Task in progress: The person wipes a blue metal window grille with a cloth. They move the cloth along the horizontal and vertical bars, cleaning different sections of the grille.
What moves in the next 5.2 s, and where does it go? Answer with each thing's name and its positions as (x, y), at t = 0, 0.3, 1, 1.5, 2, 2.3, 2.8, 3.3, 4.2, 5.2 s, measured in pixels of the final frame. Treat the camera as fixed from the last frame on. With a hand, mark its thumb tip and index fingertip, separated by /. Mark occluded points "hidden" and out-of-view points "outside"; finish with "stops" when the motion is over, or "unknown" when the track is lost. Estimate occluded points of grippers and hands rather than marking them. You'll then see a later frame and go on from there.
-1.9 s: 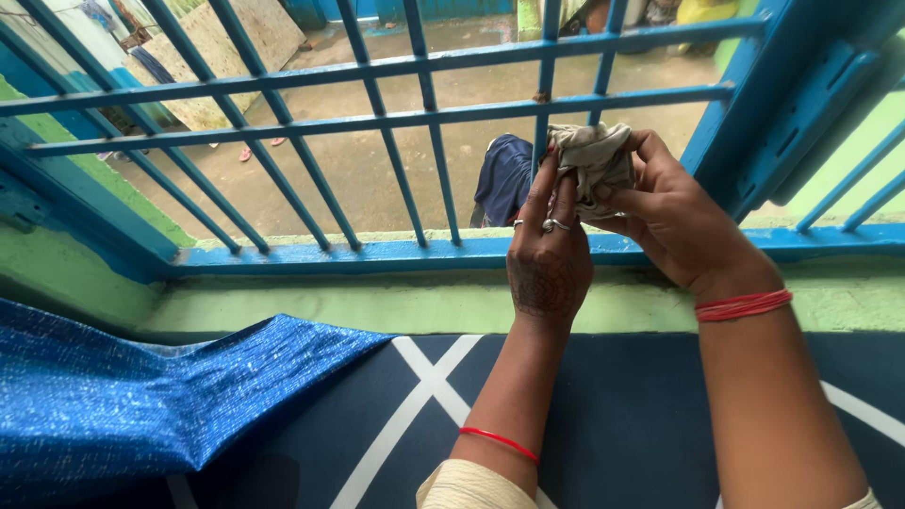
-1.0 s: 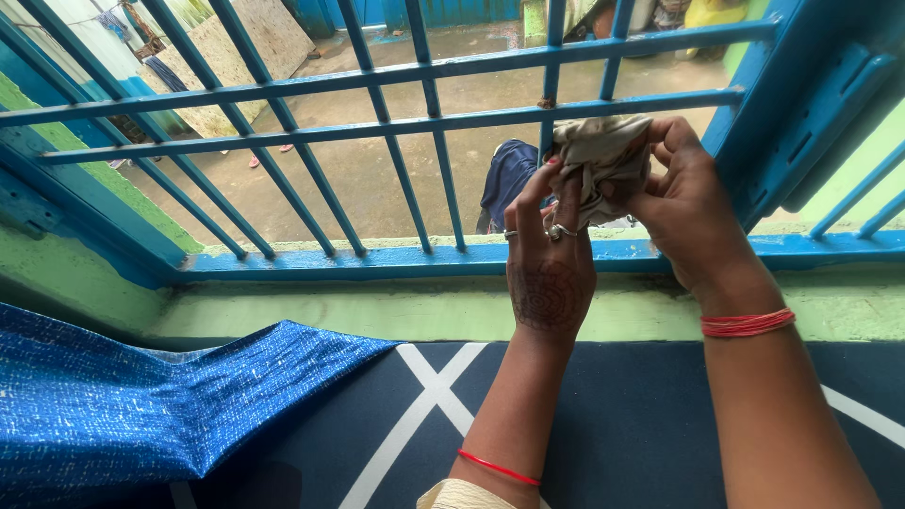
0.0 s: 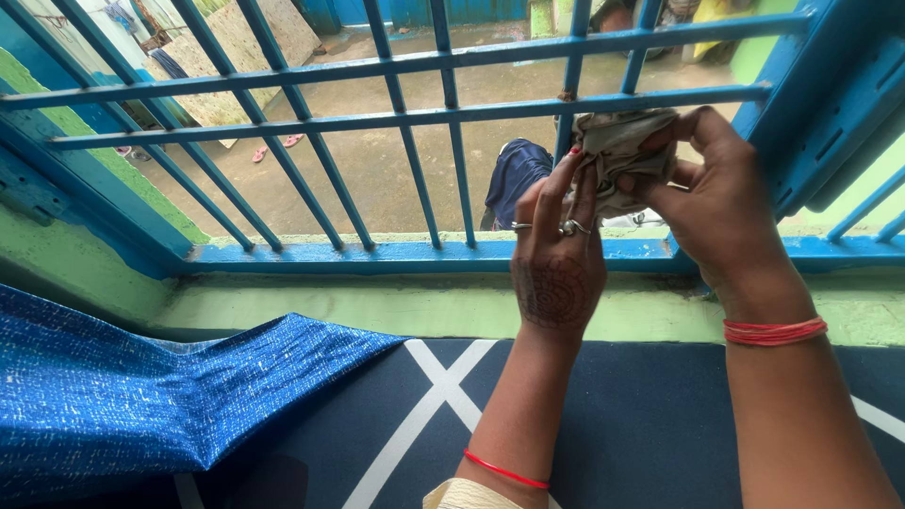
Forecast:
crumpled beige cloth: (622, 156) (608, 188) (615, 161) (604, 191) (608, 184) (620, 150) (602, 185) (625, 148) (598, 191) (595, 198)
left hand: (584, 200)/(592, 161) (573, 216)/(580, 188) (590, 214)/(584, 165) (574, 224)/(577, 194) (580, 222)/(581, 190) (592, 213)/(592, 156) (577, 219)/(575, 192) (582, 201)/(592, 153) (579, 220)/(577, 196) (581, 226)/(578, 208)
right hand: (622, 182)/(642, 142) (608, 222)/(614, 184) (625, 183)/(641, 146) (606, 226)/(627, 193) (615, 203)/(632, 174) (617, 167)/(643, 134) (602, 219)/(616, 188) (627, 154)/(642, 136) (610, 217)/(616, 200) (611, 225)/(621, 201)

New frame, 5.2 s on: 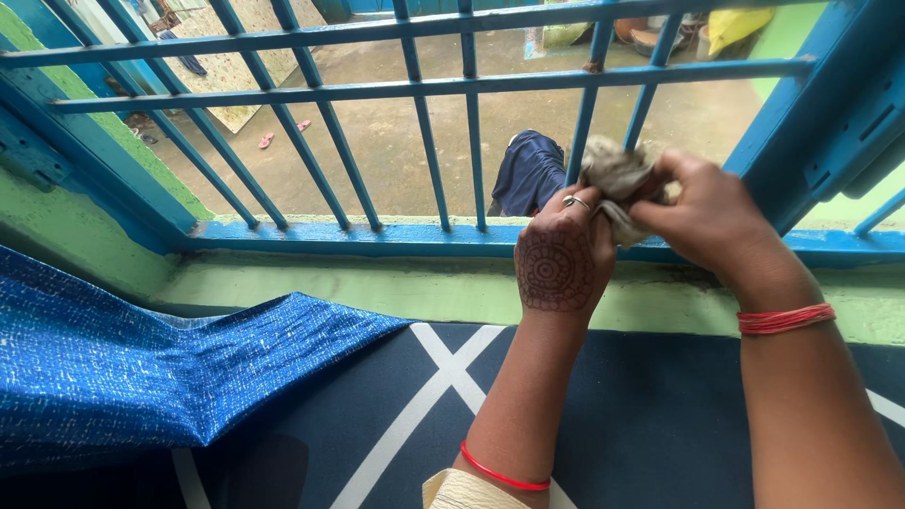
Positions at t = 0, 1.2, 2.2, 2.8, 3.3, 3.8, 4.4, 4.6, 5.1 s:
crumpled beige cloth: (619, 181) (617, 159) (649, 105) outside outside outside outside outside outside
left hand: (604, 210)/(602, 190) (603, 207)/(595, 167) (616, 177)/(617, 101) (713, 63)/outside outside unknown
right hand: (634, 211)/(645, 186) (624, 187)/(640, 163) (655, 125)/(684, 92) outside outside outside outside outside outside

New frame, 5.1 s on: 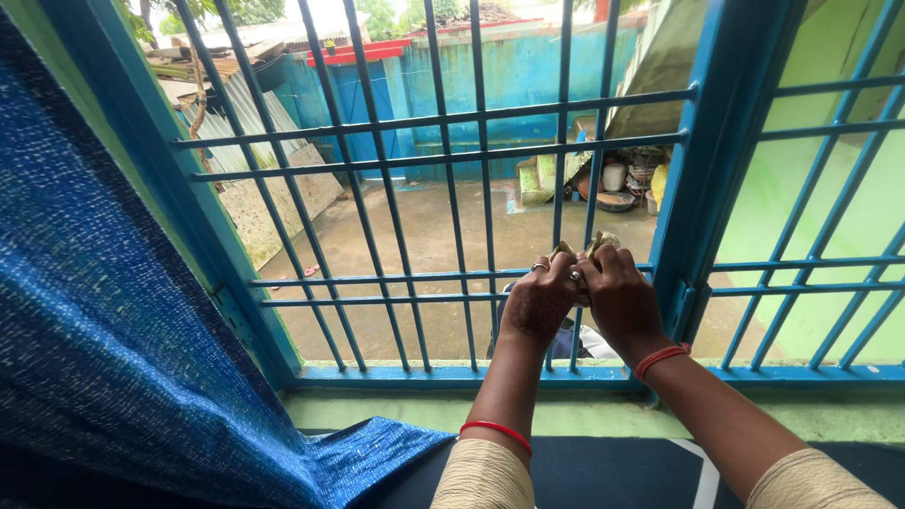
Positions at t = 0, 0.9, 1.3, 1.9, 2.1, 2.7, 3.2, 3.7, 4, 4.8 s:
crumpled beige cloth: (583, 259) (538, 247) (530, 245) (523, 254) (521, 259) (527, 260) (535, 273) (530, 262) stops
left hand: (564, 277)/(568, 262) (510, 266)/(505, 264) (506, 268)/(505, 256) (508, 268)/(506, 265) (511, 271)/(507, 265) (521, 262)/(520, 258) (531, 282)/(524, 264) (532, 273)/(526, 263) (532, 275)/(525, 266) (521, 275)/(520, 273)
right hand: (588, 272)/(584, 262) (535, 265)/(526, 250) (533, 262)/(522, 245) (528, 262)/(524, 254) (530, 265)/(523, 259) (542, 262)/(526, 255) (543, 272)/(527, 256) (537, 268)/(527, 255) (538, 274)/(529, 257) (536, 275)/(533, 270)

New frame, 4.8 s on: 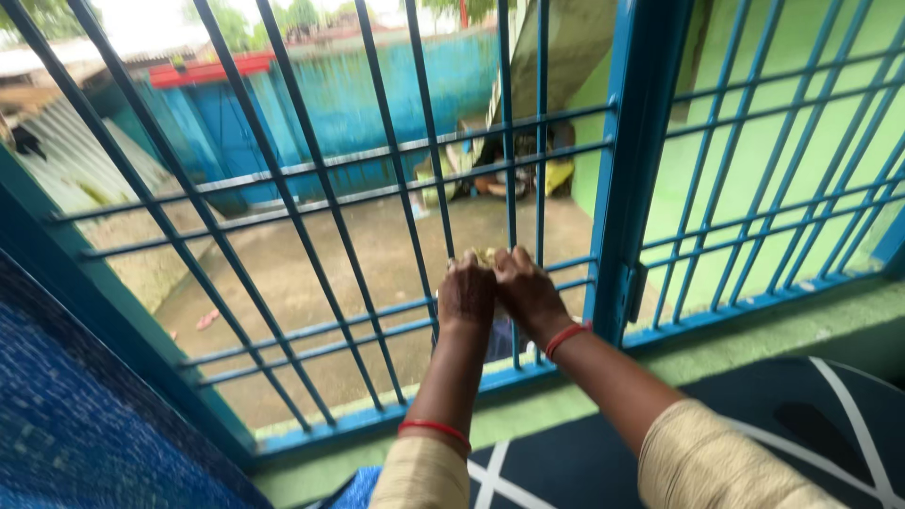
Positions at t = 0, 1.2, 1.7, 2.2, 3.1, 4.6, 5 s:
crumpled beige cloth: (486, 263) (485, 265) (487, 268) (492, 275) (633, 153) (571, 76) (546, 102)
left hand: (483, 282)/(480, 280) (489, 286)/(483, 283) (480, 285)/(478, 289) (482, 291)/(479, 290) (607, 150)/(610, 118) (526, 112)/(533, 79) (522, 134)/(516, 129)
right hand: (501, 280)/(497, 276) (499, 273)/(493, 272) (507, 281)/(494, 275) (509, 284)/(497, 283) (632, 168)/(640, 124) (579, 102)/(573, 87) (548, 129)/(554, 119)

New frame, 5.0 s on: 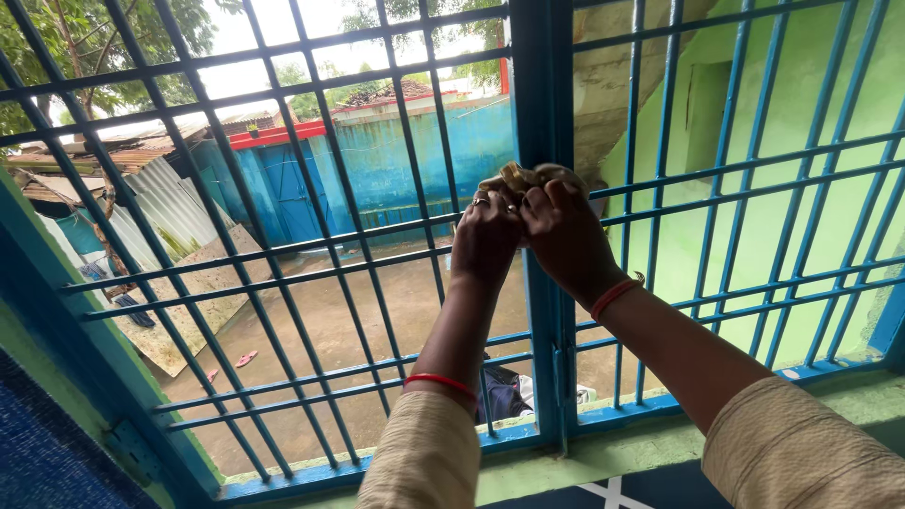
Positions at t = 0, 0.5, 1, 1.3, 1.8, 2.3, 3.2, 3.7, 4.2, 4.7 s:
crumpled beige cloth: (523, 189) (482, 204) (481, 200) (481, 214) (458, 233) (473, 244) (487, 304) (448, 258) (405, 156) (407, 162)
left hand: (504, 217)/(498, 212) (464, 232)/(462, 212) (466, 236)/(463, 213) (472, 241)/(467, 219) (435, 242)/(441, 235) (457, 236)/(457, 240) (481, 307)/(477, 301) (422, 273)/(427, 247) (380, 157)/(374, 141) (390, 168)/(386, 166)
right hand: (522, 216)/(528, 207) (479, 245)/(485, 220) (477, 237)/(480, 210) (493, 233)/(485, 207) (466, 226)/(459, 208) (469, 231)/(474, 227) (491, 292)/(486, 290) (454, 262)/(449, 225) (429, 154)/(398, 132) (419, 159)/(406, 135)

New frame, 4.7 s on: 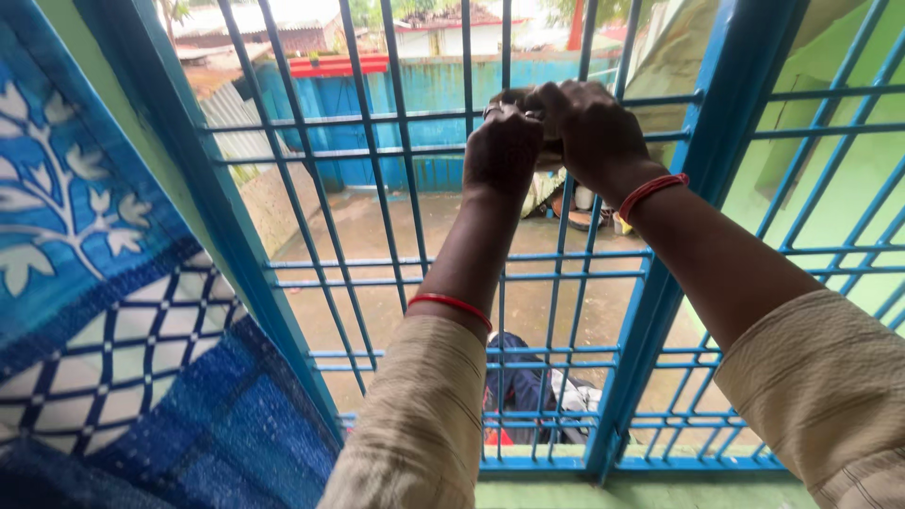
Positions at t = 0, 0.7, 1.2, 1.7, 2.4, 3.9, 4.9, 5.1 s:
crumpled beige cloth: (537, 124) (514, 60) (502, 57) (493, 46) (494, 107) (401, 82) (374, 76) (379, 79)
left hand: (516, 128)/(511, 126) (494, 66)/(487, 41) (472, 86)/(467, 52) (465, 58)/(456, 37) (465, 138)/(455, 107) (375, 87)/(373, 65) (361, 87)/(339, 57) (372, 112)/(360, 75)
right hand: (553, 123)/(548, 98) (521, 82)/(515, 40) (499, 81)/(485, 20) (497, 66)/(484, 8) (501, 122)/(482, 85) (416, 104)/(415, 47) (418, 93)/(399, 61) (416, 101)/(396, 70)

